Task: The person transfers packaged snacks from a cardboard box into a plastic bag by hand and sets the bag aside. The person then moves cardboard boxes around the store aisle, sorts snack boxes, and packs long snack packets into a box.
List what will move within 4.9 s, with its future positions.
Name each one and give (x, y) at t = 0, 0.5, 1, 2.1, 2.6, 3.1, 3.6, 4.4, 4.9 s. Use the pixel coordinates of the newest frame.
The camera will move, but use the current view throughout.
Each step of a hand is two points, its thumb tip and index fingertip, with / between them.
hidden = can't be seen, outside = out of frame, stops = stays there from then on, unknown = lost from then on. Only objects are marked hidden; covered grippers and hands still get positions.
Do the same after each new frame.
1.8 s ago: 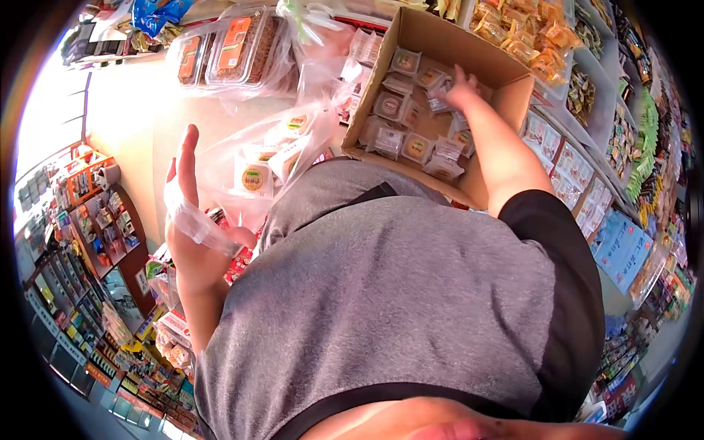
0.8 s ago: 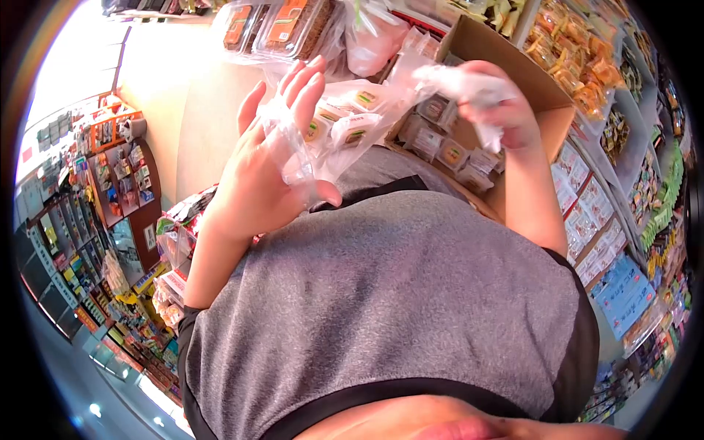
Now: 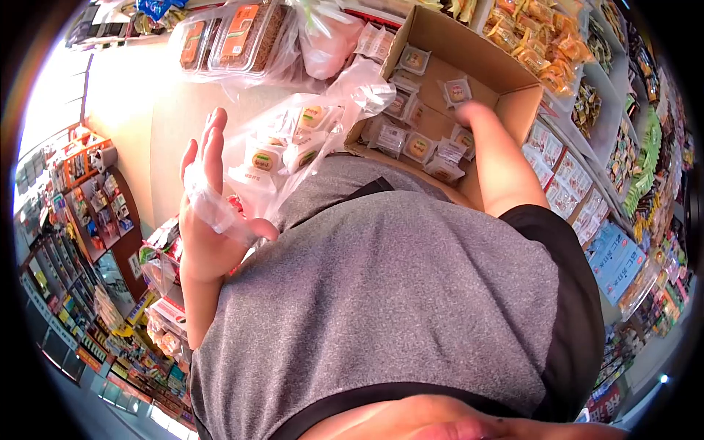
clear plastic bag: (288, 143) (294, 144) (294, 163) (260, 191) (252, 185) (230, 210) (238, 207) (251, 202) (242, 201)
handful of wrapped cakes: (456, 93) (448, 77) (302, 169) hidden hidden hidden hidden hidden hidden
handful of wrapped cakes: (445, 163) (445, 163) hidden (434, 168) (425, 132) (243, 202) hidden hidden hidden
handful of wrapped cakes: (417, 146) (417, 146) (417, 146) (417, 146) (418, 136) (418, 126) (419, 117) (407, 125) (403, 140)
left hand: (289, 239)/(214, 120) (308, 231)/(234, 116) (319, 235)/(228, 102) (273, 251)/(201, 158) (267, 243)/(193, 145) (234, 271)/(182, 176) unknown
right hand: (459, 121)/(465, 117) (437, 87)/(451, 74) (316, 159)/(295, 124) (441, 180)/(445, 147) (444, 130)/(444, 94) (299, 170)/(286, 132) (423, 136)/(435, 107) (406, 131)/(399, 109) (396, 139)/(401, 122)

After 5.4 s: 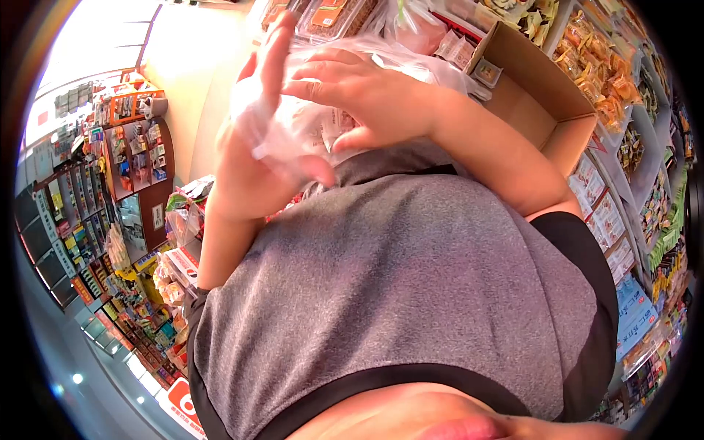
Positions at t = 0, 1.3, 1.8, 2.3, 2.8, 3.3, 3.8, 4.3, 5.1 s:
clear plastic bag: (319, 119) (349, 120) (348, 123) (323, 124) (266, 162) (301, 119) hidden hidden (246, 112)
handful of wrapped cakes: hidden (451, 133) (456, 136) (463, 69) (293, 152) hidden hidden hidden hidden
left hand: (349, 187)/(286, 31) (318, 194)/(248, 82) (327, 183)/(265, 72) (320, 187)/(260, 66) (245, 237)/(170, 103) (259, 195)/(197, 107) unknown
right hand: (336, 114)/(292, 84) (443, 142)/(445, 118) (448, 147)/(444, 117) (466, 85)/(466, 33) (348, 129)/(315, 129) (482, 78)/(480, 86) (466, 92)/(468, 96) (494, 79)/(495, 76) (495, 79)/(487, 75)

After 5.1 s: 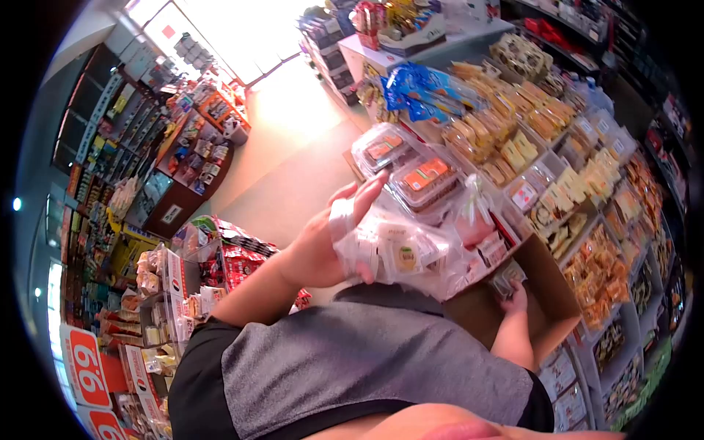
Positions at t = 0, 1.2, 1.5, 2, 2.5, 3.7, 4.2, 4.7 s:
clear plastic bag: (401, 251) (466, 274) (462, 264) (462, 275) (477, 276) (471, 281) (495, 302) (421, 414)
left hand: (377, 283)/(379, 182) (414, 278)/(458, 216) (438, 209)/(449, 211) (448, 220)/(460, 224) (447, 303)/(447, 302) (445, 306)/(473, 300) (453, 331)/(465, 330) (389, 380)/(415, 399)
right hand: (512, 279)/(507, 275) (511, 322)/(515, 318) (535, 319)/(528, 315) (531, 320)/(528, 291) (453, 317)/(454, 304) (483, 313)/(497, 285) (474, 319)/(478, 323) (387, 387)/(385, 393)

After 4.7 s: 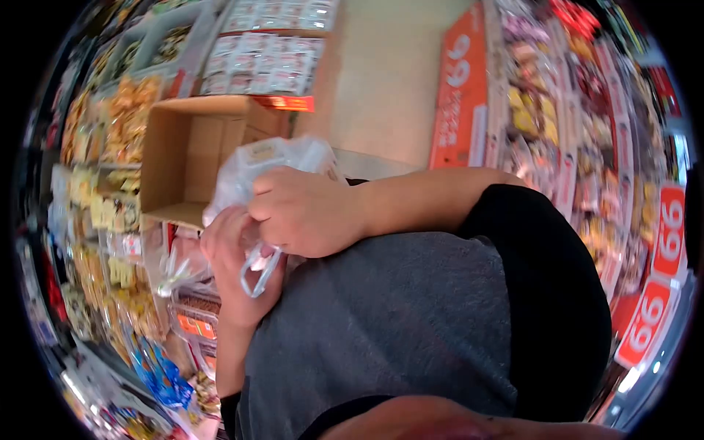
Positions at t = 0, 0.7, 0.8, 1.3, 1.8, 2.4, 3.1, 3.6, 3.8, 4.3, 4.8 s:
clear plastic bag: (269, 176) (475, 131) (463, 120) (405, 122) (393, 125) (400, 126) (413, 133) (423, 133) (448, 124) (451, 109) (451, 109)
orange cabinet door: (449, 115) (449, 115) (449, 115) (449, 115) (459, 122) (454, 123) (436, 71) stops
left hand: (276, 249)/(251, 214) (448, 151)/(449, 151) (443, 139)/(442, 138) (400, 131)/(395, 126) (388, 131)/(385, 125) (397, 132)/(393, 127) (407, 143)/(407, 142) (386, 154)/(385, 150) (375, 170)/(372, 168) (382, 165)/(379, 165) (369, 164)/(364, 165)
right hand: (278, 248)/(289, 238) (488, 144)/(483, 143) (479, 154)/(472, 156) (456, 160)/(454, 163) (457, 159)/(454, 158) (447, 156)/(445, 155) (414, 144)/(410, 131) (431, 141)/(431, 142) (455, 136)/(459, 137) (437, 56)/(445, 50) (453, 56)/(451, 63)

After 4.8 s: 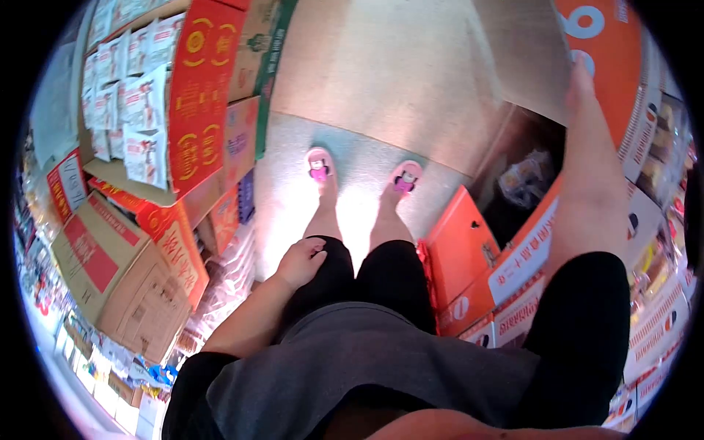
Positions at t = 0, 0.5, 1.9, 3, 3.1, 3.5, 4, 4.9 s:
brown cardboard box: (121, 277) (121, 277) (121, 277) (121, 277) (121, 277) (118, 305) hidden hidden
orange cabinet door: (528, 60) (498, 138) (550, 225) (506, 428) (506, 428) (506, 428) (506, 428) hidden
left hand: (324, 254)/(322, 243) (331, 259)/(330, 251) (305, 257)/(304, 249) (202, 385)/(171, 375) (148, 397)/(116, 396) (128, 385)/(122, 378) unknown
right hand: (581, 49)/(568, 54) (509, 119)/(510, 116) (494, 224)/(489, 218) (448, 255)/(447, 253) (462, 260)/(461, 253) (455, 341)/(454, 303) (484, 395)/(482, 365) unknown

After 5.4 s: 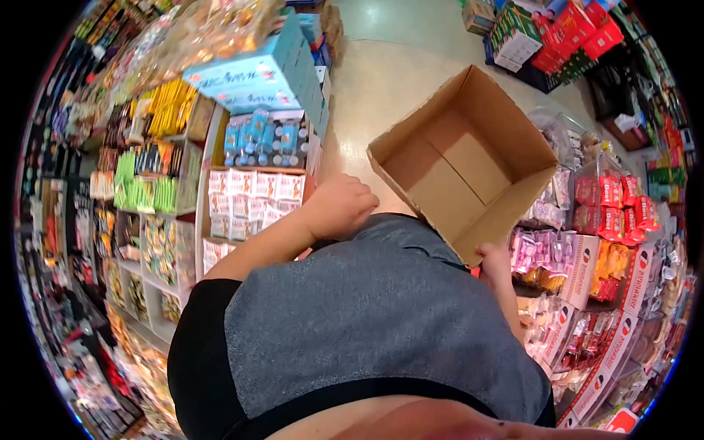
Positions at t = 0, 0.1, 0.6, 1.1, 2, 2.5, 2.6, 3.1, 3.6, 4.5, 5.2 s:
brown cardboard box: (462, 163) (471, 146) (466, 43) outside outside outside outside outside outside outside outside
blue cardboard box of wrapped snacks: hidden hidden hidden outside outside outside outside outside outside (425, 5) outside
left hand: (370, 208)/(372, 204) (392, 178)/(392, 175) (308, 167)/(304, 172) (355, 25)/(349, 30) outside outside outside outside outside outside outside
right hand: (478, 248)/(484, 225) (484, 225)/(488, 209) (502, 83)/(497, 79) (491, 16)/(490, 17) outside outside outside outside outside outside outside

